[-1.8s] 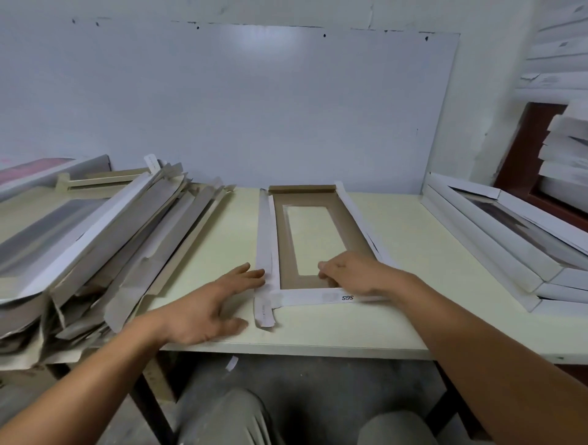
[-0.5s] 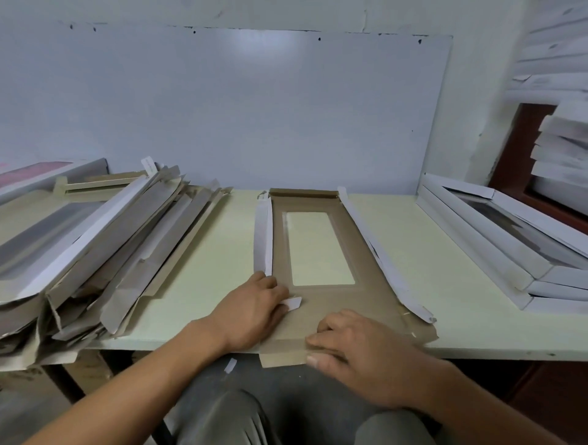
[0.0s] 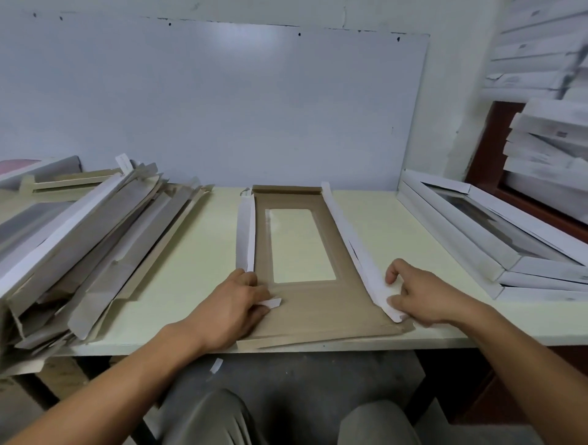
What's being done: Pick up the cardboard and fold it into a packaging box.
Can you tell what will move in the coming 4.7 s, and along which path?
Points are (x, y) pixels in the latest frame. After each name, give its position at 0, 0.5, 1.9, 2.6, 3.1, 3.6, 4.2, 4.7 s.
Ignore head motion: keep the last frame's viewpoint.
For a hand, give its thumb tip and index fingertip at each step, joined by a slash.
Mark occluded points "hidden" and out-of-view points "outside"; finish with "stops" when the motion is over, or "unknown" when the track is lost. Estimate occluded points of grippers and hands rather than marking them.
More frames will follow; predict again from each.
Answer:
white and brown windowed cardboard box: (301, 253) (302, 254) (294, 250) (291, 250) (283, 266) (304, 265) (311, 243) (313, 256)
left hand: (270, 302)/(269, 302) (268, 305)/(273, 303) (270, 282)/(246, 292) (291, 291)/(290, 294) (236, 339)/(237, 339) (202, 270)/(232, 259) (276, 323)/(267, 320) (266, 308)/(264, 304)
right hand: (393, 299)/(392, 287) (384, 305)/(379, 305) (366, 274)/(380, 302) (332, 307)/(358, 313) (342, 307)/(325, 289) (307, 295)/(325, 292) (263, 255)/(274, 273) (319, 338)/(318, 327)

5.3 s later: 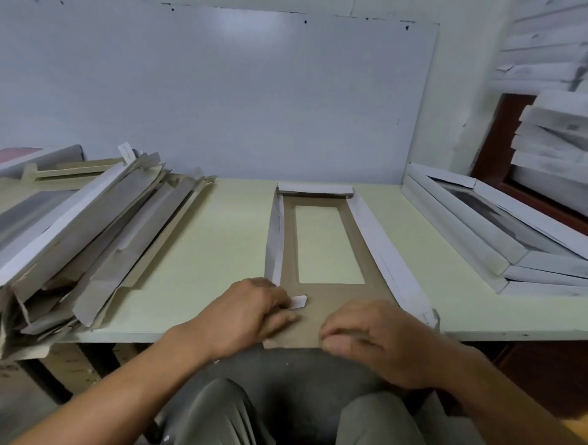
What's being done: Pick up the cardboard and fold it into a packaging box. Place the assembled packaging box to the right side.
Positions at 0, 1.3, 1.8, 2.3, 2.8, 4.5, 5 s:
white and brown windowed cardboard box: (329, 250) (327, 248) (322, 244) (321, 243) (324, 244) (498, 207) (498, 207)
white and tan windowed cardboard box: (35, 218) (35, 218) (35, 218) (35, 218) (35, 218) (35, 218) (12, 196)
left hand: (301, 311)/(286, 309) (296, 312)/(283, 311) (285, 280)/(276, 296) (282, 280)/(283, 275) (304, 303)/(296, 313) (188, 224)/(162, 193) (76, 212)/(55, 235)
right hand: (322, 337)/(325, 337) (400, 312)/(393, 315) (409, 308)/(399, 307) (395, 290)/(396, 285) (381, 292)/(393, 308) (567, 246)/(556, 241) (421, 288)/(402, 284)

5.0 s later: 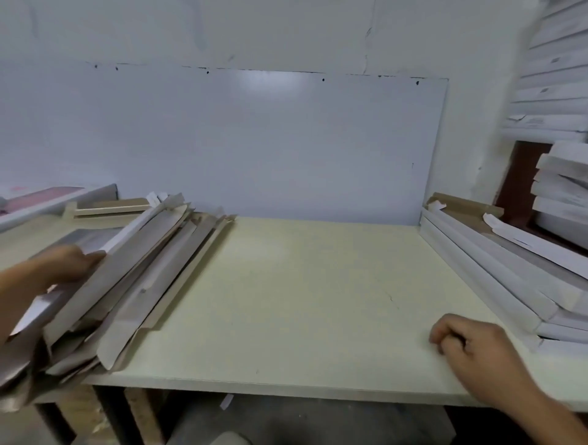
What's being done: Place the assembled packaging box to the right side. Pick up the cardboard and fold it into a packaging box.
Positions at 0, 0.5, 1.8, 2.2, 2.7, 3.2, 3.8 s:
white and tan windowed cardboard box: (60, 240) (70, 246) (147, 188) (299, 293) (347, 311) (344, 308) (342, 309)
left hand: (108, 250)/(86, 272) (72, 273)/(63, 277) (158, 187)/(130, 178) (263, 350)/(270, 354) (254, 348)/(239, 350) (321, 406)/(301, 363) (252, 373)/(248, 354)
right hand: (444, 342)/(424, 338) (420, 348)/(399, 349) (418, 345)/(399, 339) (379, 350)/(382, 287) (387, 347)/(382, 348) (330, 360)/(327, 320) (411, 373)/(392, 337)

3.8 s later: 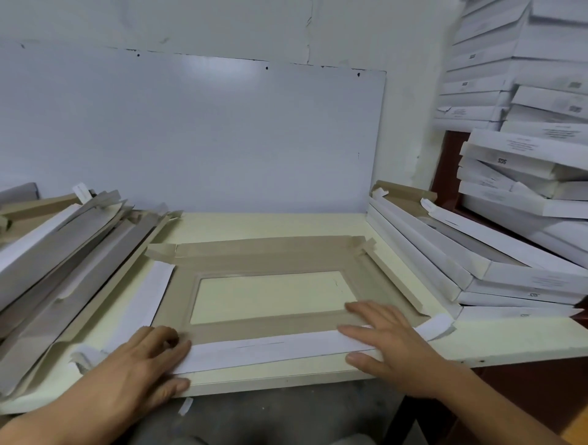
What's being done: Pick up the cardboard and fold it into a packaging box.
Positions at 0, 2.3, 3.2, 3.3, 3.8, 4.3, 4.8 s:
white and tan windowed cardboard box: (271, 297) (277, 282) (270, 290) (271, 298) (256, 297) (256, 300) (264, 300)
left hand: (188, 375)/(187, 355) (263, 403)/(282, 424) (84, 277)/(128, 224) (103, 275)/(142, 217) (233, 421)/(234, 341) (151, 377)/(166, 366) (244, 356)/(248, 313)
right hand: (349, 352)/(335, 320) (238, 324)/(246, 337) (312, 320)/(328, 325) (289, 328)/(308, 337) (303, 332)/(300, 300) (341, 350)/(327, 331) (283, 340)/(274, 314)

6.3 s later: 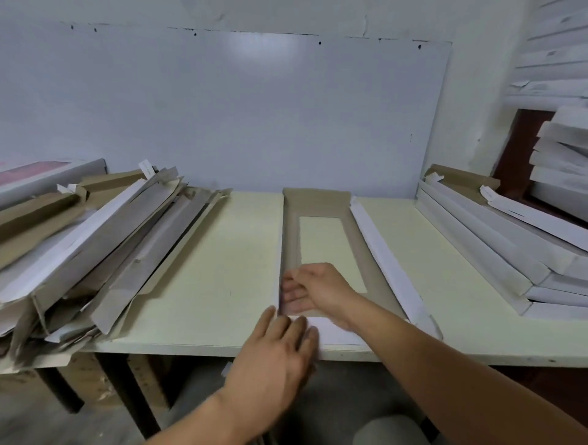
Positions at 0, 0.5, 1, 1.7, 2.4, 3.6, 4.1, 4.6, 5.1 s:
white and tan windowed cardboard box: (331, 254) (328, 254) (325, 252) (325, 262) (332, 268) (321, 252) stops
left hand: (307, 377)/(302, 340) (296, 317)/(274, 322) (331, 327)/(320, 289) (313, 329)/(337, 324) (256, 274)/(269, 250) (313, 333)/(306, 336) (301, 340)/(281, 329) (284, 296)/(288, 300) (317, 359)/(278, 302)
right hand: (291, 274)/(283, 283) (357, 332)/(353, 330) (328, 313)/(328, 284) (422, 272)/(380, 255) (321, 303)/(333, 302) (326, 332)/(325, 325) (357, 341)/(353, 316) (349, 303)/(334, 306) (347, 320)/(349, 285)

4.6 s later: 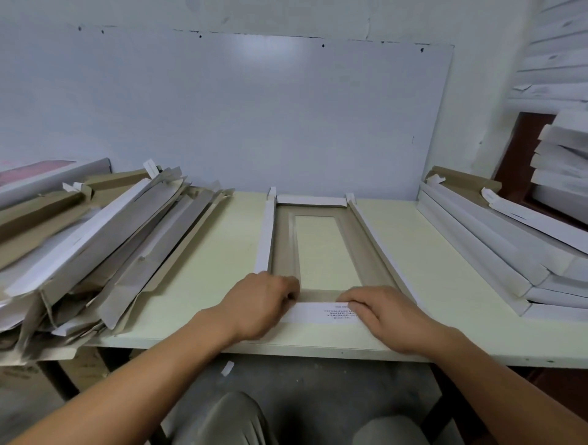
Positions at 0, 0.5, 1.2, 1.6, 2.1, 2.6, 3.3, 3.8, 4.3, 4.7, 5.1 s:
white and tan windowed cardboard box: (325, 253) (326, 252) (328, 253) (335, 259) (337, 264) (338, 265) (340, 265) (332, 261) (332, 260) stops
left hand: (285, 294)/(289, 298) (317, 357)/(279, 300) (247, 320)/(269, 302) (255, 324)/(270, 317) (259, 310)/(267, 315) (290, 310)/(285, 307) (291, 310)/(281, 313) (305, 311)/(282, 313) (288, 327)/(298, 325) (289, 290)/(287, 299) (283, 290)/(290, 287)
right hand: (350, 302)/(335, 305) (347, 318)/(349, 284) (290, 328)/(300, 315) (291, 316)/(302, 312) (320, 408)/(296, 373) (427, 295)/(433, 302) (432, 344)/(409, 342) (406, 325)/(398, 318) (427, 323)/(413, 325) (419, 305)/(434, 325) (399, 297)/(396, 294)

